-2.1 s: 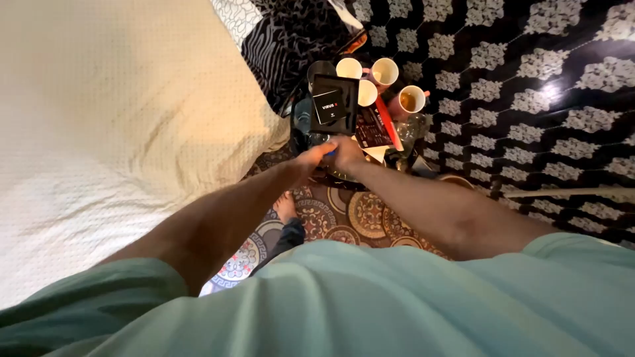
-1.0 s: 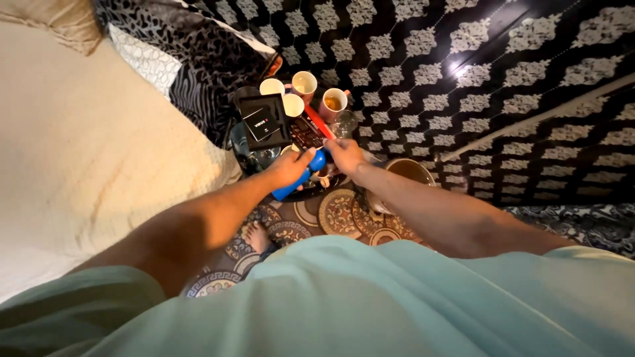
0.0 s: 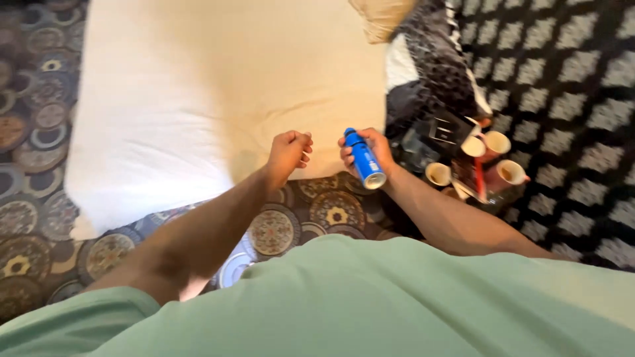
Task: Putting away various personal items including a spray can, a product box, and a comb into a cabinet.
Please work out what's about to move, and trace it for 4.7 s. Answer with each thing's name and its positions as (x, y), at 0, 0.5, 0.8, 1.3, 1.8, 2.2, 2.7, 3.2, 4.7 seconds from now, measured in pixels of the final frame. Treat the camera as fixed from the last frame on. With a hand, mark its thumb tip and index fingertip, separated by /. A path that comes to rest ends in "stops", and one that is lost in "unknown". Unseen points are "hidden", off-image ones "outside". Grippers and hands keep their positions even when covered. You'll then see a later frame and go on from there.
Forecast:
blue spray can: (364, 159) (194, 137) (146, 113) (59, 65) outside outside outside outside outside
left hand: (308, 134)/(309, 144) (143, 138)/(151, 146) (81, 106)/(96, 115) outside outside outside outside outside outside
right hand: (359, 131)/(345, 137) (179, 112)/(174, 119) (128, 86)/(128, 102) (48, 37)/(47, 49) outside outside outside outside outside

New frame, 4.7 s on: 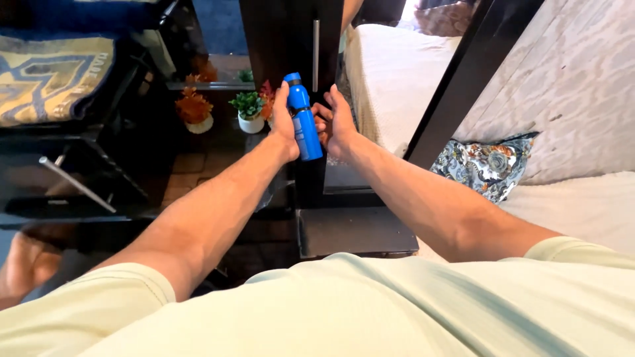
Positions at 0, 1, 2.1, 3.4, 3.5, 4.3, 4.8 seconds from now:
blue spray can: (303, 118) (303, 97) (308, 183) (320, 141) (319, 134) (346, 125) (369, 98)
mirrored cabinet door: (397, 74) (402, 64) (400, 134) (537, 144) stops
left hand: (279, 81)/(312, 111) (280, 59)/(312, 82) (299, 147)/(324, 176) (312, 139)/(312, 142) (309, 132)/(310, 134) (337, 122)/(340, 128) (364, 99)/(367, 107)
right hand: (335, 85)/(327, 95) (338, 69)/(319, 78) (355, 168)/(347, 170) (311, 152)/(320, 140) (310, 144)/(319, 133) (338, 133)/(348, 125) (363, 106)/(367, 97)

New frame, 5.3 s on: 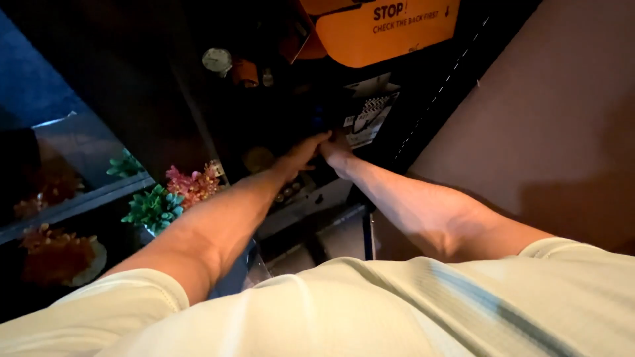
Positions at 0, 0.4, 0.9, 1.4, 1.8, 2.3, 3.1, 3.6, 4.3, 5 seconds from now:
mirrored cabinet door: (536, 149) (536, 149) (536, 149) (536, 149) (536, 149) (536, 149) (438, 281) (400, 262) (455, 295) hidden
left hand: (328, 134)/(321, 136) (326, 130)/(320, 133) (326, 129)/(322, 131) (331, 154)/(334, 159) (340, 258)/(342, 265) outside outside outside outside outside
right hand: (322, 137)/(321, 127) (321, 138)/(320, 128) (319, 142)/(311, 135) (326, 169)/(320, 167) (341, 241)/(328, 254) outside/(373, 356) outside outside outside outside

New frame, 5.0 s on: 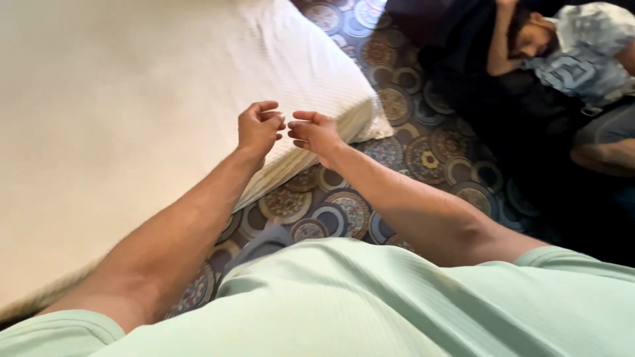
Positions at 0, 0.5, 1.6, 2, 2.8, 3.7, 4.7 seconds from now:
left hand: (281, 116)/(277, 105) outside outside outside outside outside outside
right hand: (294, 124)/(295, 115) outside outside outside outside outside outside

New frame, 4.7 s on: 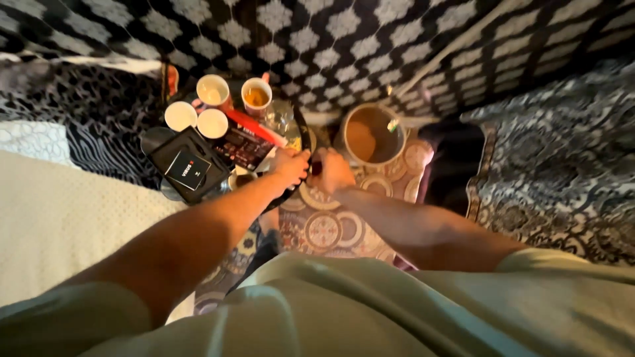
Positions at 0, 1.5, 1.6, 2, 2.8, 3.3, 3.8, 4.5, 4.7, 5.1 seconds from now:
dark square perfume bottle: (314, 168) outside outside outside outside outside outside hidden hidden hidden
left hand: (309, 152)/(306, 162) outside outside outside outside outside outside unknown
right hand: (309, 178)/(316, 161) outside outside outside outside outside unknown

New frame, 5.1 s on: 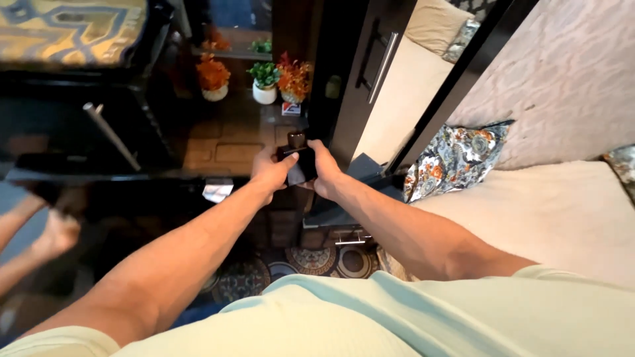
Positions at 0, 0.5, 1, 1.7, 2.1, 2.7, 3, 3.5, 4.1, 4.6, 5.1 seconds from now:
dark square perfume bottle: (297, 162) (293, 144) (317, 161) (362, 177) (370, 153) (368, 101) (371, 103) (371, 108) hidden hidden hidden
mirrored cabinet door: (412, 84) (408, 93) (445, 132) (471, 148) (541, 146) stops
left hand: (296, 155)/(288, 153) (290, 133)/(291, 130) (313, 149)/(317, 142) (362, 169)/(364, 162) (368, 145)/(361, 137) (366, 98)/(358, 93) (369, 109)/(363, 100) (367, 116)/(362, 104) (370, 117)/(368, 119) (363, 141)/(365, 147) (371, 191)/(366, 201)
right hand: (309, 141)/(295, 150) (305, 128)/(329, 129) (341, 150)/(366, 176) (385, 168)/(400, 183) (389, 144)/(383, 148) (379, 95)/(386, 95) (379, 95)/(382, 95) (380, 98)/(379, 96) (375, 108)/(368, 112) (365, 138)/(361, 137) (375, 191)/(368, 197)

